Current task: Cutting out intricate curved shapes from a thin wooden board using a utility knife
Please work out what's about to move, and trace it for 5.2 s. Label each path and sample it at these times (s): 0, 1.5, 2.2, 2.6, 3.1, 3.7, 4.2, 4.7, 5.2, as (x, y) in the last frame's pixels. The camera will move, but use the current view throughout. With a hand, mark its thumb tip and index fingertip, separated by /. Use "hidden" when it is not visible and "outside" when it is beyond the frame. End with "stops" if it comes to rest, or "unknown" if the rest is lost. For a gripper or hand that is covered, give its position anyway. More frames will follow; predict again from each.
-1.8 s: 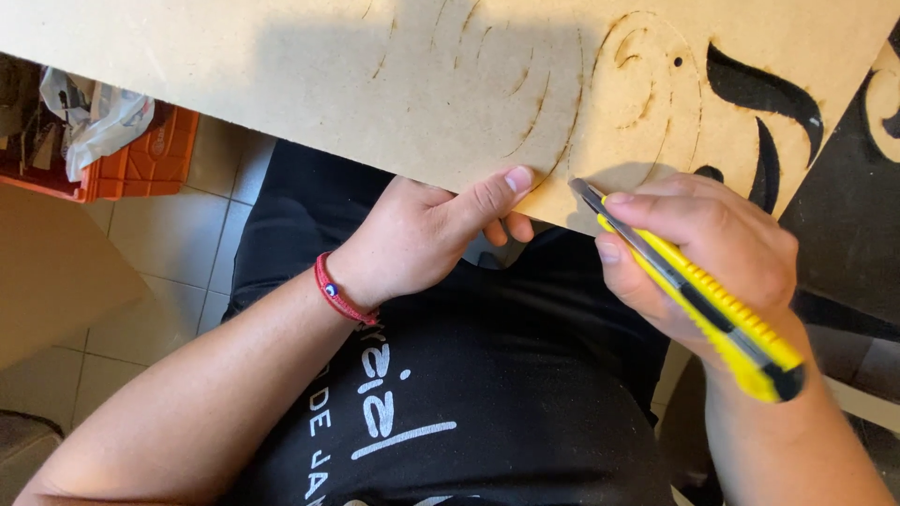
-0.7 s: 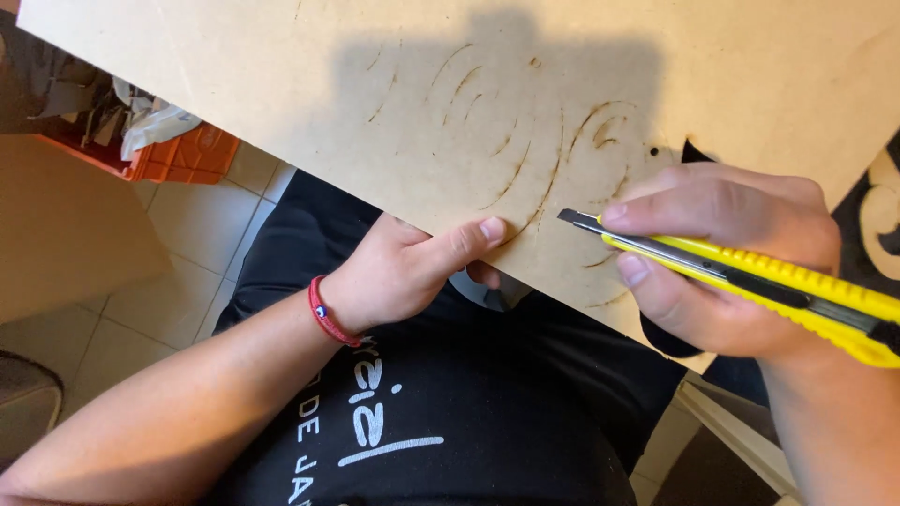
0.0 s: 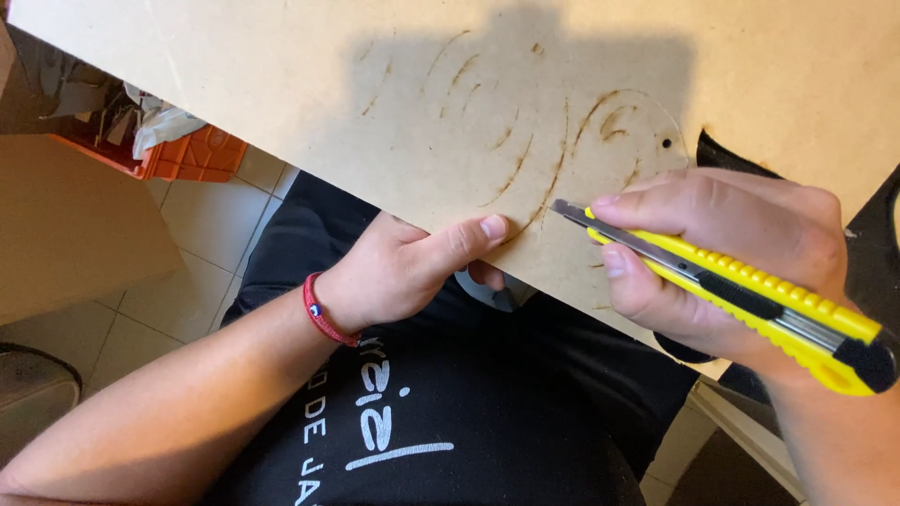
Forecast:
yellow utility knife: (731, 292) (706, 294) (764, 238) (822, 215) (663, 201) (666, 194) (669, 196) outside outside
thin wooden board with curved cutouts: (471, 98) (460, 106) (467, 96) (463, 74) (493, 48) (498, 43) (495, 41) (501, 26) outside
left hand: (497, 228)/(507, 254) (493, 227)/(505, 252) (497, 225)/(497, 272) (502, 226)/(514, 264) (582, 278)/(609, 216) (585, 271)/(607, 205) (594, 256)/(611, 204) (583, 254)/(606, 228) (575, 236)/(595, 256)
right hand: (608, 236)/(602, 211) (596, 252)/(591, 209) (664, 218)/(651, 184) (717, 167)/(666, 133) (564, 170)/(606, 95) (564, 176)/(615, 91) (603, 146)/(618, 94) outside/(803, 45) (855, 92)/(755, 70)

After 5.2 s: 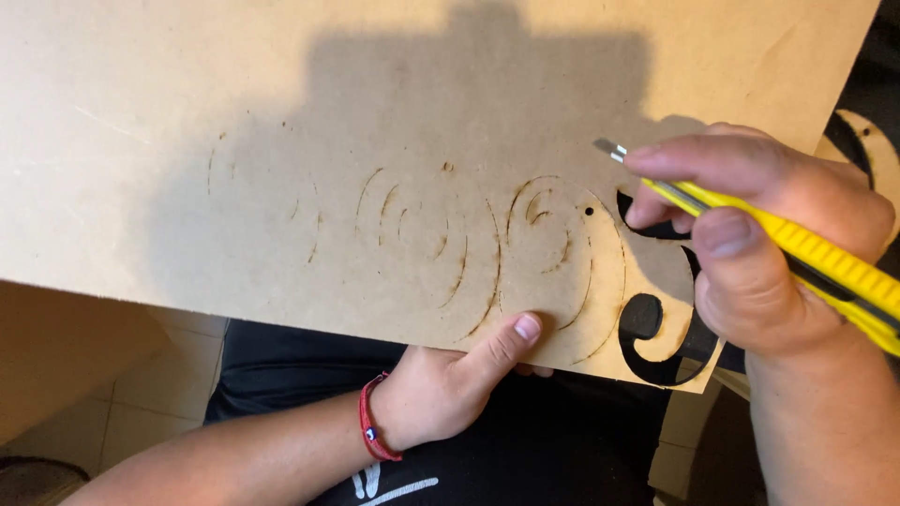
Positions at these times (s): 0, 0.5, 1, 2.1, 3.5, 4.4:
yellow utility knife: (780, 246) (753, 217) (722, 192) (715, 202) (715, 232) (728, 266)
left hand: (528, 323)/(556, 319) (519, 323)/(529, 381) (519, 328)/(525, 382) (514, 330)/(519, 379) (511, 327)/(515, 376) (562, 302)/(557, 116)
right hand: (713, 213)/(639, 159) (631, 218)/(645, 177) (598, 213)/(608, 176) (602, 203)/(611, 182) (597, 205)/(622, 204) (599, 220)/(619, 211)

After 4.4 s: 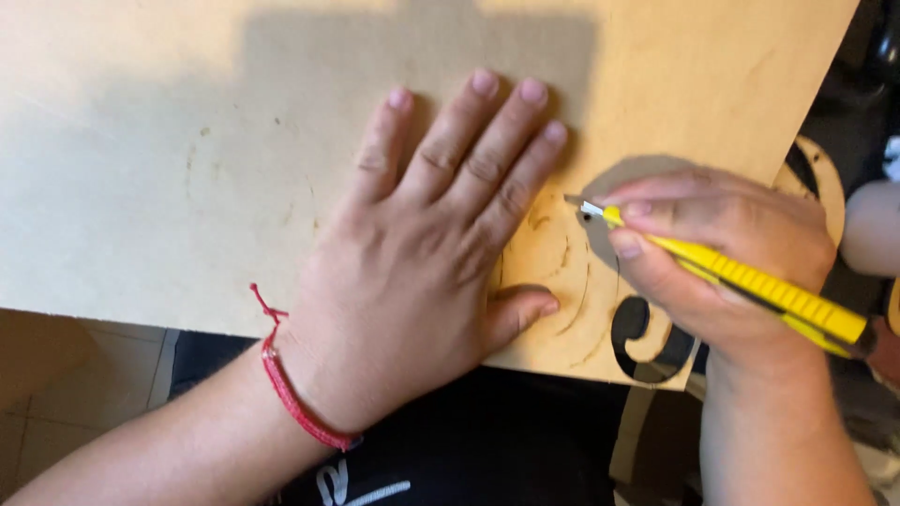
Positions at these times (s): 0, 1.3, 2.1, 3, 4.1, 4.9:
yellow utility knife: (731, 275) (728, 287) (716, 308) (704, 326) (717, 340) (709, 363)
right hand: (606, 230)/(625, 221) (624, 246)/(652, 230) (613, 241)/(623, 242) (617, 250)/(635, 248) (629, 262)/(657, 263) (628, 280)/(656, 283)

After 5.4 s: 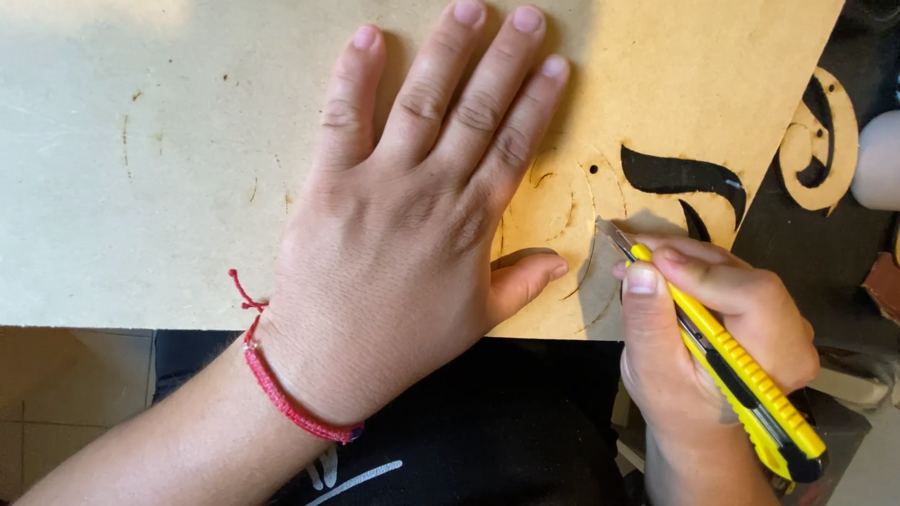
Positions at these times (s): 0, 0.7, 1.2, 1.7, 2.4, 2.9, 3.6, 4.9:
yellow utility knife: (720, 351) (724, 331) (714, 333) (703, 346) (702, 351) (752, 366) (847, 434) (794, 340)
thin wooden board with curved cutouts: (366, 91) (366, 91) (366, 91) (366, 91) (366, 91) (366, 91) (397, 44) (387, 52)
left hand: (591, 274)/(558, 55) (587, 275)/(562, 52) (582, 278)/(560, 53) (597, 276)/(560, 54) (598, 273)/(560, 51) (623, 290)/(576, 46) (521, 342)/(610, 293) (506, 353)/(586, 293)
right hand: (637, 261)/(668, 259) (639, 256)/(671, 247) (633, 258)/(666, 249) (629, 264)/(655, 263) (630, 269)/(653, 268) (670, 280)/(683, 276) (813, 393)/(798, 325) (720, 334)/(801, 261)

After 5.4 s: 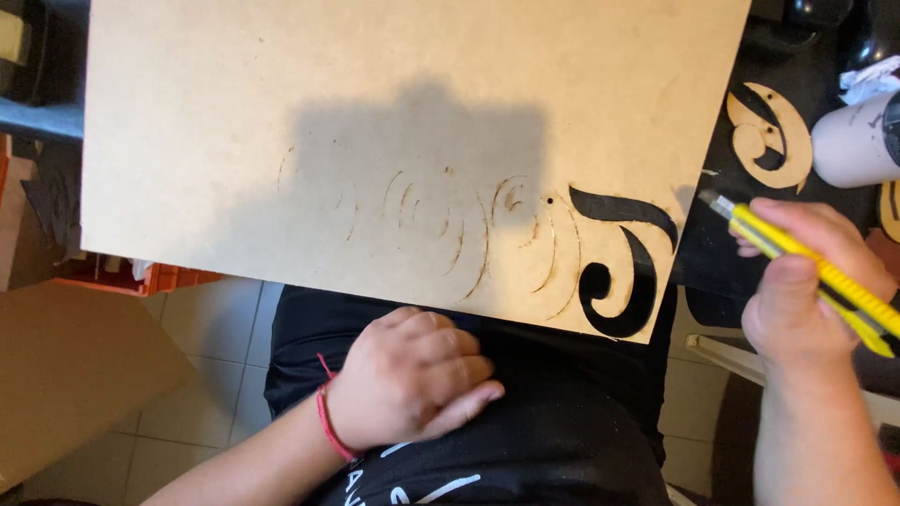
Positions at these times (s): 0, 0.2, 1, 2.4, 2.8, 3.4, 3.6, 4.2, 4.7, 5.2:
yellow utility knife: (809, 267) (763, 205) (618, 142) (600, 151) (596, 151) (597, 150) (597, 151) (614, 155) (615, 158) (607, 168)
thin wooden board with curved cutouts: (408, 134) (394, 146) (412, 131) stops
left hand: (501, 393)/(488, 372) (486, 331)/(499, 337) (477, 271)/(498, 252) (478, 274)/(493, 248) (476, 273)/(494, 247) (477, 273)/(497, 254) (477, 274)/(495, 251) (476, 275)/(492, 252) (478, 277)/(496, 263) (477, 277)/(495, 272)
right hand: (793, 264)/(759, 203) (690, 211)/(702, 169) (545, 195)/(548, 164) (540, 193)/(540, 166) (535, 192)/(541, 163) (538, 192)/(540, 162) (539, 193)/(541, 163) (553, 187)/(536, 171) (545, 187)/(551, 168) (546, 182)/(547, 159)

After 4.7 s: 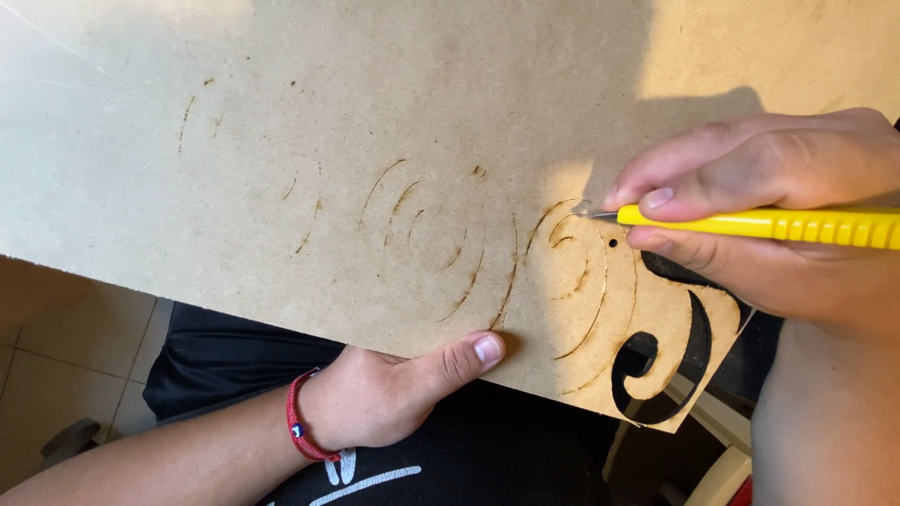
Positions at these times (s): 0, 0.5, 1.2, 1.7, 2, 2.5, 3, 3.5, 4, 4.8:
yellow utility knife: (757, 225) (753, 246) (759, 254) (746, 244) (714, 294) (724, 360) (712, 343) (699, 349) (698, 351) (710, 331)
thin wooden board with curved cutouts: (439, 112) (437, 112) (437, 117) (425, 118) (429, 112) (428, 117) stops
left hand: (489, 349)/(513, 317) (489, 352)/(508, 332) (488, 356)/(502, 329) (481, 355)/(504, 337) (484, 342)/(514, 311) (472, 349)/(503, 303) (468, 343)/(503, 326) (464, 347)/(498, 317) (467, 344)/(500, 313) (471, 348)/(503, 305)
right hand: (615, 229)/(640, 209) (625, 228)/(650, 201) (624, 237)/(652, 215) (657, 246)/(671, 207) (625, 346)/(617, 243) (619, 293)/(612, 269) (600, 286)/(608, 260) (590, 287)/(597, 273) (595, 277)/(599, 266) (642, 320)/(605, 266)

